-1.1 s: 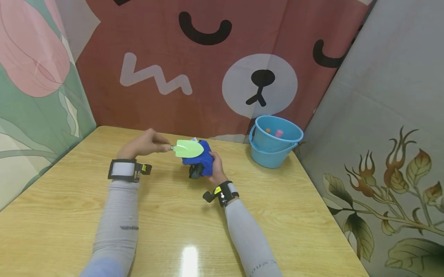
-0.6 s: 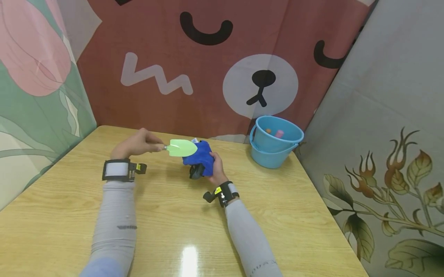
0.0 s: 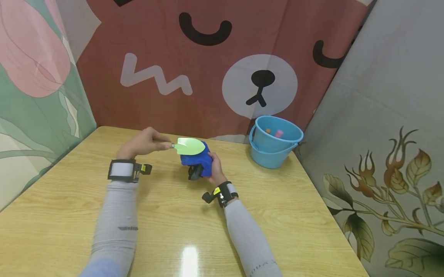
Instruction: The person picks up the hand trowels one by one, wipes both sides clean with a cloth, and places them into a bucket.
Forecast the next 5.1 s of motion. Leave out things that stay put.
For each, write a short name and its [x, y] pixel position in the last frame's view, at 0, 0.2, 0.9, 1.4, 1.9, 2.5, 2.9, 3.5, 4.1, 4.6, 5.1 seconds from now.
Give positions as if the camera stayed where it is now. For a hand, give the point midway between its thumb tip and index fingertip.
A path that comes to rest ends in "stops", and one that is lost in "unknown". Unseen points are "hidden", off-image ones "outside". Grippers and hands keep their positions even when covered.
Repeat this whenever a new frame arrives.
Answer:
light green hand trowel: [187, 146] [193, 148] [198, 151] [196, 152] [193, 152] [183, 150] [171, 146] [174, 137] [209, 131] [248, 113] [265, 118]
dark blue cloth: [198, 159] [197, 160] [197, 161] [197, 162] [197, 162] [200, 159] [201, 157] [207, 163] [204, 178] [205, 178] [212, 185]
left hand: [172, 146] [178, 147] [184, 149] [181, 151] [178, 151] [168, 151] [156, 147] [161, 141] [196, 134] [237, 116] [256, 121]
right hand: [205, 153] [205, 154] [206, 151] [205, 152] [205, 155] [206, 153] [209, 152] [212, 153] [205, 166] stops

